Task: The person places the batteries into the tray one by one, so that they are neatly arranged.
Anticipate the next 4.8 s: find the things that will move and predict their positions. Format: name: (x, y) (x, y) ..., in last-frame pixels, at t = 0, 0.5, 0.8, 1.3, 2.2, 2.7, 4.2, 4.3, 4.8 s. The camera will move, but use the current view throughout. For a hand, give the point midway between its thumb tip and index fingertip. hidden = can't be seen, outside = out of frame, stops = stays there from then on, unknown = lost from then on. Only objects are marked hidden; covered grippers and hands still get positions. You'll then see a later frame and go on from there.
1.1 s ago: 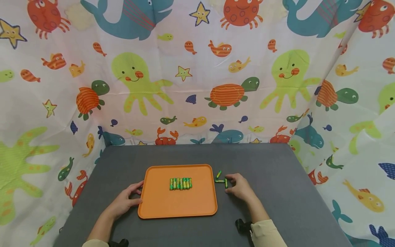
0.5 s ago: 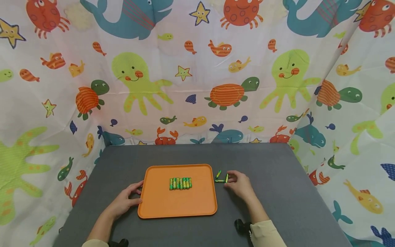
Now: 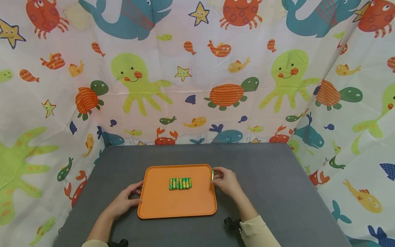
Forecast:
green and yellow battery: (212, 175) (198, 179) (195, 181) stops
right hand: (213, 175) (199, 178) (195, 180) (193, 181) (217, 171) (219, 175) (225, 179) (226, 178) (223, 180)

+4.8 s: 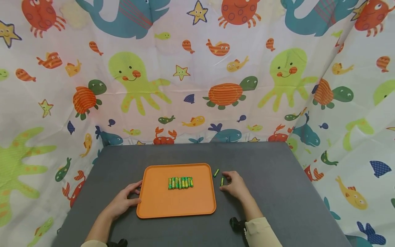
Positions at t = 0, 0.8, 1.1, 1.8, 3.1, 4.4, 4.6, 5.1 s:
green and yellow battery: (222, 182) (220, 177) (213, 174) (197, 179) (194, 181) stops
green and yellow battery: (216, 172) (216, 172) (216, 172) (216, 172) (216, 172) (219, 170) (216, 169) (205, 171)
right hand: (222, 179) (220, 176) (212, 174) (197, 179) (213, 166) (218, 168) (216, 167) (206, 170)

